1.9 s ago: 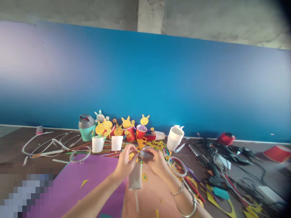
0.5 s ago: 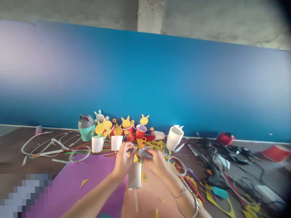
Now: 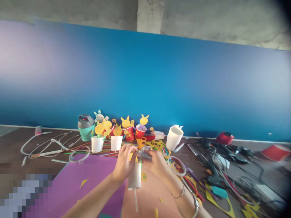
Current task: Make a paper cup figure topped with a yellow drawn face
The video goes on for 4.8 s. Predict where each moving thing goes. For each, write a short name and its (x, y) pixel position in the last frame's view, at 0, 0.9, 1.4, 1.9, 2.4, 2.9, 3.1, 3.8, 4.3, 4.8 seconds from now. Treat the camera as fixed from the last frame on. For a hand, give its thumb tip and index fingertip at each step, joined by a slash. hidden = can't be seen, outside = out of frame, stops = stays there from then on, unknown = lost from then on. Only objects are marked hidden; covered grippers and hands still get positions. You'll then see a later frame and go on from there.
glue tube: (145, 155) (146, 154) (147, 150) (146, 151) (145, 152) (146, 153) (147, 151) (159, 146) (168, 155) hidden
small yellow paper ear piece: hidden hidden (136, 148) (136, 147) (136, 148) (136, 148) (135, 147) (135, 148) (139, 147) (148, 146)
left hand: (136, 152)/(137, 151) (139, 154)/(139, 152) (136, 151)/(133, 146) (137, 152)/(133, 146) (137, 151)/(133, 146) (136, 151)/(132, 146) (136, 150)/(131, 145) (135, 149)/(133, 145) (138, 154)/(137, 146) (140, 165)/(132, 150)
right hand: (144, 160)/(141, 159) (144, 158)/(144, 161) (145, 153)/(145, 155) (145, 155)/(142, 151) (145, 155)/(142, 150) (147, 157)/(142, 150) (146, 154)/(144, 151) (161, 147)/(161, 147) (148, 149)/(145, 149) (149, 147)/(148, 148)

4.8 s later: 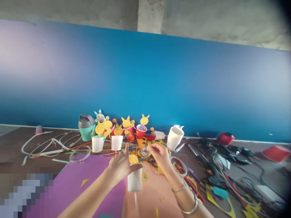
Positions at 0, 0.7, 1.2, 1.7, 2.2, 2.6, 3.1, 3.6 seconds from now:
white paper cup figure with straw and yellow face: (135, 179) hidden hidden (140, 179) stops
right hand: (149, 147)/(149, 148) (152, 144)/(152, 147) (151, 148)/(150, 148) (150, 148)/(150, 148) (149, 150)/(150, 146) (150, 149)/(150, 145) (149, 149)/(152, 145) (151, 145)/(151, 141)

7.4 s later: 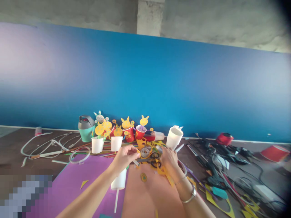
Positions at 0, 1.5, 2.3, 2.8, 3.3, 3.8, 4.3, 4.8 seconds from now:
glue tube: (159, 149) (145, 152) (142, 153) stops
small yellow paper ear piece: (139, 153) (137, 149) (135, 148) hidden hidden hidden (136, 147) hidden
left hand: (140, 153)/(139, 154) (135, 150)/(135, 152) (134, 149)/(132, 152) (135, 152)/(134, 154) (135, 152)/(135, 154) (135, 152)/(135, 155) (134, 150)/(133, 152) (135, 152)/(135, 155)
right hand: (165, 154)/(161, 150) (145, 155)/(144, 151) (144, 157)/(141, 152) (144, 157)/(141, 154) stops

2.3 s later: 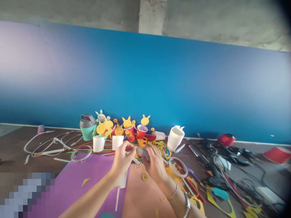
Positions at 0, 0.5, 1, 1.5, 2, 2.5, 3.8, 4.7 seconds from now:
left hand: (135, 148)/(133, 151) (136, 151)/(135, 153) (136, 151)/(136, 153) (137, 151)/(136, 154) (135, 149)/(134, 151) (136, 152)/(136, 154) (137, 155)/(140, 158) (137, 147)/(134, 150)

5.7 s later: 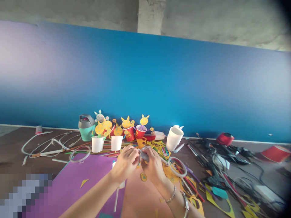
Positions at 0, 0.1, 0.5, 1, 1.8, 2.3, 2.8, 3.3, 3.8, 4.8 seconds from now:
left hand: (135, 156)/(138, 160) (136, 157)/(139, 161) (136, 152)/(136, 155) (135, 153)/(138, 156) (136, 150)/(135, 153) (135, 152)/(136, 154) (136, 156)/(138, 159) (134, 148)/(133, 151) (134, 153)/(136, 155) (136, 154)/(138, 158)

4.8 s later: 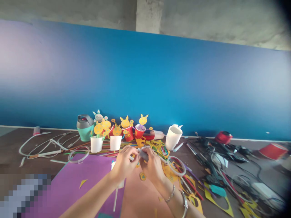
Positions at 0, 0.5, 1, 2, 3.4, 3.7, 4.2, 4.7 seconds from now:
glue tube: (143, 155) (143, 155) (143, 155) (143, 155) hidden (166, 153) stops
left hand: (135, 154)/(137, 157) (135, 153)/(137, 157) (135, 155)/(137, 158) (136, 154)/(139, 157) (139, 150)/(137, 149) (139, 153)/(138, 144) (137, 147)/(138, 147) (140, 150)/(140, 157)
right hand: (143, 157)/(141, 152) (143, 157)/(141, 152) (143, 157)/(142, 153) (143, 158)/(141, 153) (157, 148)/(153, 143) (142, 154)/(138, 148) (143, 152)/(143, 153) (145, 151)/(144, 153)

